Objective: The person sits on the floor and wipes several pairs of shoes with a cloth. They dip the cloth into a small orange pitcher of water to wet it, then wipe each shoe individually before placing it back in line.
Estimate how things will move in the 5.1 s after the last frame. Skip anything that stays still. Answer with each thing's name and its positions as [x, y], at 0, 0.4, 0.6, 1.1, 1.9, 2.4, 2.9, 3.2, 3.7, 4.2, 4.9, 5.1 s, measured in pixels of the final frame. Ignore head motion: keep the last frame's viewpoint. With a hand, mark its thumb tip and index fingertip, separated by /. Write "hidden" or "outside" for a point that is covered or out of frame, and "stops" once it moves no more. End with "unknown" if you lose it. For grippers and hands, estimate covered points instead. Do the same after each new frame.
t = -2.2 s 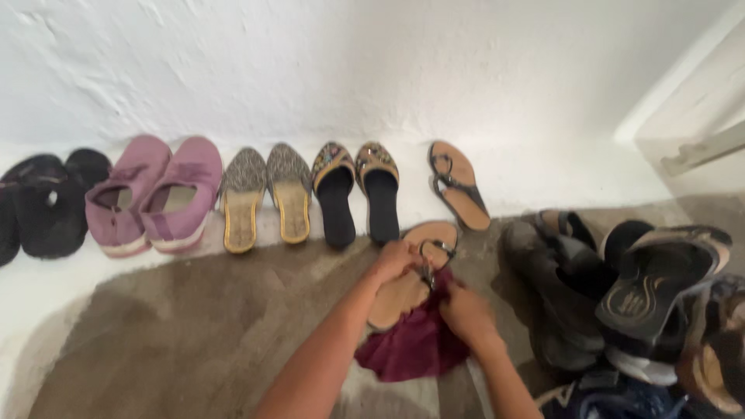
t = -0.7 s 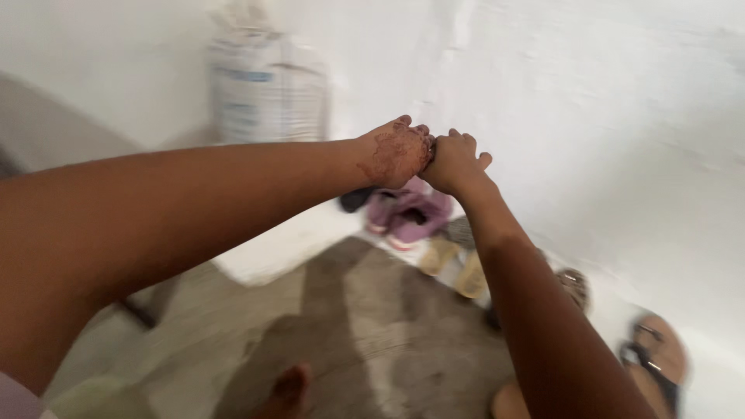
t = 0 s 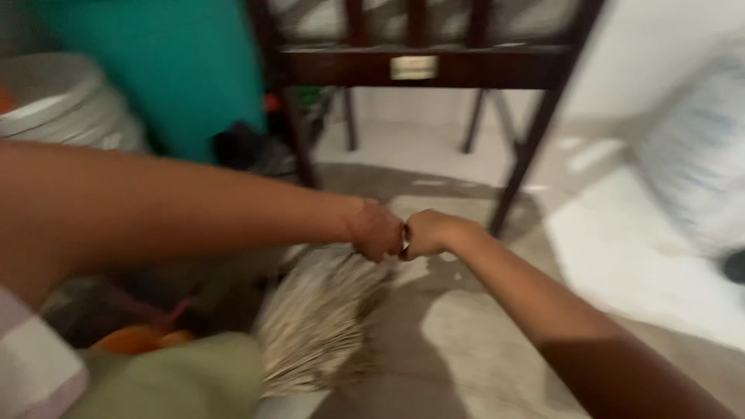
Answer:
orange plastic pitcher: [137, 341] [137, 341] [137, 341] outside [401, 288] outside outside outside outside outside outside outside
dark purple wet cloth: hidden outside outside outside [392, 296] outside outside hidden hidden hidden hidden hidden
left hand: [380, 263]/[389, 257] [249, 273]/[267, 259] [262, 366]/[283, 346] outside [366, 357]/[375, 339] outside outside outside outside outside outside outside
right hand: [402, 265]/[411, 250] [289, 275]/[297, 265] [276, 367]/[290, 350] [252, 386]/[260, 380] [438, 252]/[448, 243] outside outside outside outside outside outside outside

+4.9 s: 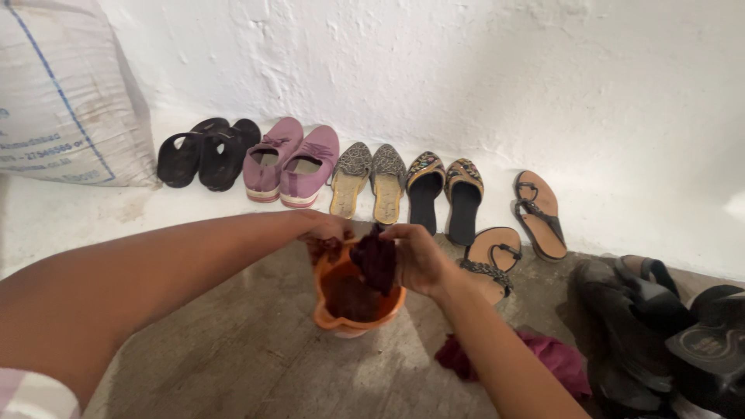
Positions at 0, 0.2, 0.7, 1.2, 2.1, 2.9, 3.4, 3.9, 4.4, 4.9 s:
tan sandal with braided strap: [487, 268] [487, 268] [491, 257] [486, 278] [497, 256] [508, 247] [504, 257] [503, 258] [499, 266] [499, 259]
orange plastic pitcher: [357, 286] [337, 280] [339, 269] stops
dark purple wet cloth: [375, 260] [444, 220] [483, 260] [466, 271] [523, 232] [533, 213] [523, 225] [530, 294] [479, 370] [479, 370]
maroon cloth: [526, 358] [526, 358] [526, 358] [526, 358] [526, 358] [526, 358] [526, 358] [526, 358] [512, 372] [515, 312]
left hand: [334, 259]/[344, 252] [317, 259]/[327, 244] [484, 257]/[484, 254] [488, 266]/[480, 267] [481, 306]/[475, 286] [486, 296]/[488, 276] [481, 301]/[482, 278] [488, 299]/[486, 273] [472, 278]/[475, 274] [473, 288]/[477, 275]
right hand: [384, 234]/[368, 242] [450, 198]/[436, 200] [470, 275]/[476, 259] [456, 297]/[456, 281] [503, 250]/[507, 237] [520, 223]/[523, 213] [518, 229]/[518, 223] [518, 295]/[520, 289] [541, 367]/[562, 366] [499, 295]/[510, 280]

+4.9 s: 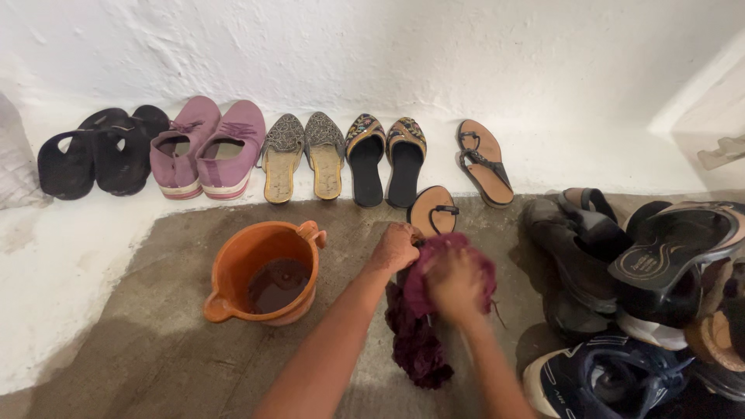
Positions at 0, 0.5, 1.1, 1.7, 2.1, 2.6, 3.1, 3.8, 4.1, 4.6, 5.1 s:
tan sandal with braided strap: [431, 221] [445, 228] [445, 237] [434, 249] [434, 267] [440, 247] [429, 252] [428, 263] [419, 277] [423, 262] [454, 185]
dark purple wet cloth: [417, 347] [417, 347] [417, 347] [418, 279] [357, 234] stops
maroon cloth: [452, 274] [440, 276] [477, 243] [478, 235] [483, 245] [515, 176] [538, 176] [510, 174] [431, 359] hidden hidden
left hand: [418, 251]/[421, 236] [414, 244]/[414, 236] [449, 271]/[436, 267] [414, 287]/[419, 272] [440, 243]/[429, 206] [432, 261]/[427, 223] [437, 256]/[414, 237] [414, 238]/[404, 238] [411, 249]/[398, 249] [401, 212]/[404, 207] [393, 183]/[396, 185]
right hand: [439, 255]/[449, 238] [413, 280]/[420, 267] [490, 216]/[486, 202] [465, 229]/[461, 214] [451, 239]/[451, 224] [499, 199]/[503, 180] [581, 192]/[588, 163] [484, 230]/[504, 202] [454, 361]/[439, 340] [407, 269]/[417, 249] [472, 177]/[468, 165]

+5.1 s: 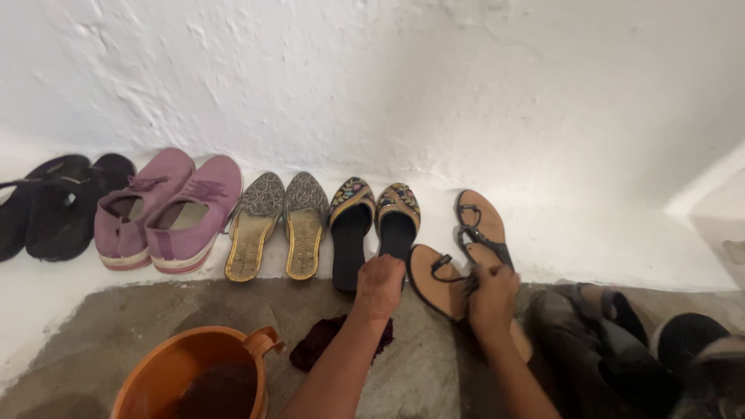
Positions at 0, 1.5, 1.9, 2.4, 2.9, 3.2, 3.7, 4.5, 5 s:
tan sandal with braided strap: [460, 296] [452, 255] stops
tan sandal with black strap: [483, 235] [461, 358] [460, 366] [455, 393] [464, 379] [459, 370] [453, 385] [469, 369] [475, 369]
dark purple wet cloth: [332, 342] [332, 342] [332, 342] [321, 376] outside outside outside [490, 366] [495, 366]
left hand: [387, 279]/[391, 283] [412, 322]/[403, 293] [439, 388]/[457, 360] [392, 328]/[400, 323] [456, 348]/[457, 334] [474, 349]/[450, 349] [456, 384]/[462, 369] [465, 406]/[455, 361] [468, 413]/[457, 366]
right hand: [480, 283]/[476, 267] [422, 402]/[477, 378] outside [372, 402]/[384, 386] [431, 413]/[438, 390] outside outside [478, 375]/[478, 363] [481, 380]/[485, 371]

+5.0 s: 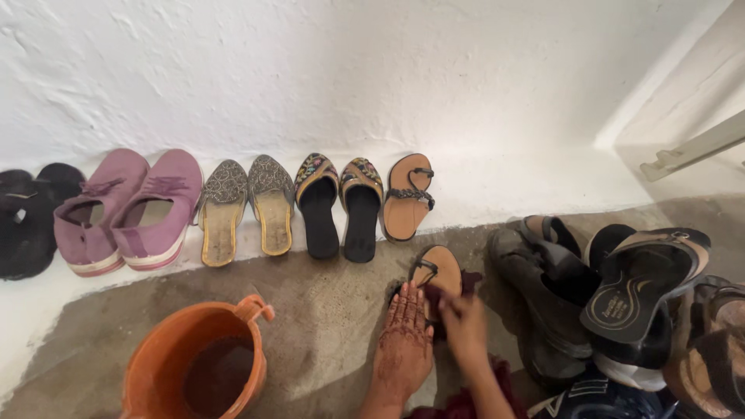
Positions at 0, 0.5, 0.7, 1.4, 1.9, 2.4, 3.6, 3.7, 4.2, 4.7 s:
tan sandal with black strap: [428, 291] [426, 303] [423, 306] [425, 310] [420, 312] [411, 324] [424, 308] [417, 300] [403, 334] [412, 347]
dark purple wet cloth: [452, 294] [444, 258] [440, 277] [446, 297] [440, 353] outside stops
maroon cloth: [471, 403] [471, 403] [471, 403] [471, 403] [471, 403] outside [418, 399] [421, 398] [438, 297] [444, 323]
left hand: [428, 330]/[416, 295] [430, 329]/[415, 294] [432, 330]/[417, 294] [432, 341]/[417, 304] [414, 322]/[411, 295] [406, 284]/[403, 275] [428, 286]/[417, 284] [424, 296]/[411, 292] [401, 335]/[399, 297] [403, 345]/[408, 309]
right hand: [441, 308]/[444, 301] [449, 247]/[450, 245] [436, 272]/[436, 262] [451, 286]/[450, 278] [443, 332]/[448, 326] [453, 407]/[457, 391] [418, 417]/[428, 392] [456, 399]/[454, 389] [420, 305]/[431, 282] [430, 328]/[439, 315]

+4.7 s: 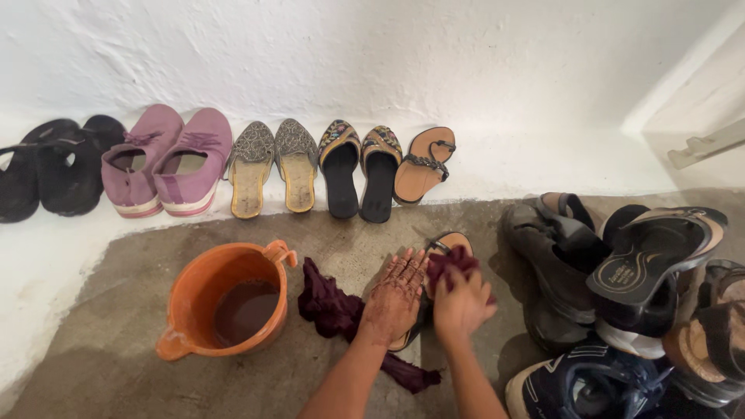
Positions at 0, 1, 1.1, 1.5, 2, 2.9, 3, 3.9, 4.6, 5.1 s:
tan sandal with black strap: [426, 289] [438, 287] [440, 285] [433, 293] [434, 294] [436, 288] [437, 285] [438, 268] [515, 137] [491, 163]
maroon cloth: [456, 274] [485, 298] [487, 290] [431, 260] [451, 245] [484, 267] [480, 260] [479, 295] hidden hidden
left hand: [417, 289]/[425, 258] [441, 323]/[419, 263] [438, 322]/[429, 274] [434, 320]/[447, 306] [436, 330]/[453, 316] [439, 320]/[454, 307] [439, 321]/[454, 305] [402, 271]/[394, 256] [441, 135]/[457, 126] [427, 165]/[428, 166]
right hand: [442, 279]/[452, 269] [503, 285]/[497, 282] [507, 274]/[504, 270] [440, 272]/[439, 253] [450, 271]/[447, 255] [468, 287]/[471, 272] [468, 281]/[471, 269] [449, 287]/[468, 280] [528, 141]/[534, 138] [497, 177]/[498, 171]

